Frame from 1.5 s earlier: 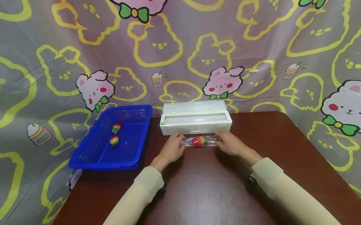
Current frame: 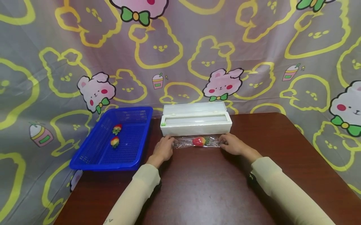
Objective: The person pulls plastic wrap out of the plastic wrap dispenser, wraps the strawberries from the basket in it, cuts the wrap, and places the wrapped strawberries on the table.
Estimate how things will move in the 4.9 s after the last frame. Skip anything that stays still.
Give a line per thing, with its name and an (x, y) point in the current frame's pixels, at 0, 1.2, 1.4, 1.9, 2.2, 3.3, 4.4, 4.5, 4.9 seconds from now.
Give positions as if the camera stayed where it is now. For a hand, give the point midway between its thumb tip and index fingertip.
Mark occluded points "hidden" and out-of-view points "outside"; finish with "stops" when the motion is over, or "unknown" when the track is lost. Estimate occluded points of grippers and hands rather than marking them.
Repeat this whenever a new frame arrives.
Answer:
right hand: (220, 145) (219, 148) (220, 148) (222, 148) (222, 148) (225, 149) (227, 149) (227, 149) (226, 143)

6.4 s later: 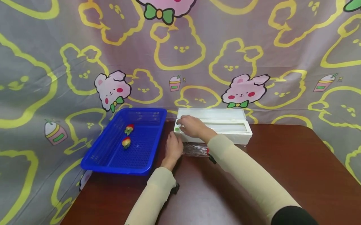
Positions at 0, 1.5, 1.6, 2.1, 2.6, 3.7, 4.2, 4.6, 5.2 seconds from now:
red strawberry: (208, 151) (208, 151) (208, 151) (208, 151) (208, 151) (215, 151) (215, 151) (215, 155) (217, 166)
clear plastic wrap sheet: (202, 149) (202, 149) (202, 149) (202, 149) (202, 149) (222, 154) (222, 154) (224, 156) (227, 165)
green sliding cutter tab: (177, 129) hidden hidden hidden hidden (251, 131) stops
left hand: (176, 135) (177, 134) (177, 134) (177, 135) (176, 135) (185, 154) (186, 154) (185, 159) (185, 171)
right hand: (177, 127) (205, 132) (213, 132) (252, 135) (248, 133) (251, 162) (249, 159) (253, 164) (258, 174)

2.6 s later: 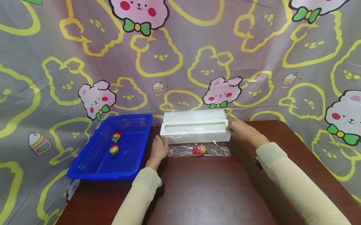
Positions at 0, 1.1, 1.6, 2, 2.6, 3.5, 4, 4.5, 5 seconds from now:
red strawberry: (200, 150) (200, 150) (200, 150) (200, 153) (202, 163) (202, 163) (203, 162) (202, 160) (202, 159)
clear plastic wrap sheet: (199, 150) (201, 150) (201, 150) (203, 152) (205, 159) stops
left hand: (162, 137) (171, 154) (172, 154) (171, 159) (171, 170) (172, 167) (173, 162) (172, 163) (177, 160)
right hand: (227, 130) (231, 156) (229, 154) (233, 158) (237, 166) (234, 166) (237, 163) (234, 161) (229, 157)

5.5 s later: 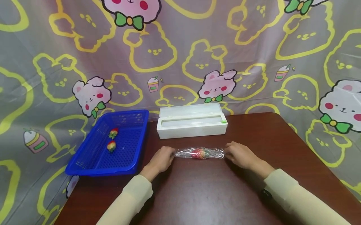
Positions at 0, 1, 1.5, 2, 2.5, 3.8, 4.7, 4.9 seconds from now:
clear plastic wrap sheet: (200, 153) (200, 150) (200, 149) (200, 147) (199, 147) (196, 148) (192, 150) (193, 151)
left hand: (174, 156) (174, 150) (175, 147) (186, 151) (173, 154) (189, 147) stops
right hand: (226, 157) (225, 149) (224, 144) (212, 150) (222, 150) (197, 150) (193, 153) (194, 153)

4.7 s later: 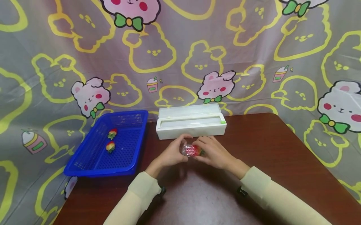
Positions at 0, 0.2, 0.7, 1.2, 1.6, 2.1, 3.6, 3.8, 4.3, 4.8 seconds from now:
left hand: (190, 149) (190, 149) (193, 147) (192, 146) (194, 151) (195, 156) (194, 152) (194, 151) (194, 153) (192, 148)
right hand: (192, 153) (193, 153) (191, 152) (193, 156) (193, 157) (196, 157) (195, 151) (194, 151) (195, 151) (198, 148)

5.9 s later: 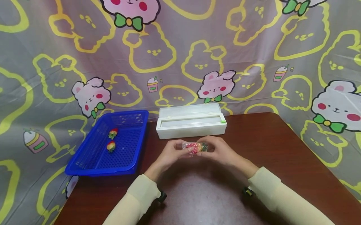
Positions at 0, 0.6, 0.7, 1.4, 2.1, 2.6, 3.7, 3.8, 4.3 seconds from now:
red strawberry: (195, 148) (206, 146) (210, 144) (251, 147) (252, 146) (251, 144) (246, 142) (247, 141) hidden
clear plastic wrap sheet: (193, 148) (204, 146) (207, 144) (248, 146) (249, 145) (248, 143) (243, 141) (244, 141) hidden
left hand: (192, 149) (199, 142) (201, 140) (230, 127) (226, 129) (202, 132) (164, 135) (164, 135) (177, 131)
right hand: (197, 150) (206, 148) (212, 146) (252, 150) (253, 148) (252, 145) (247, 145) (248, 144) (216, 129)

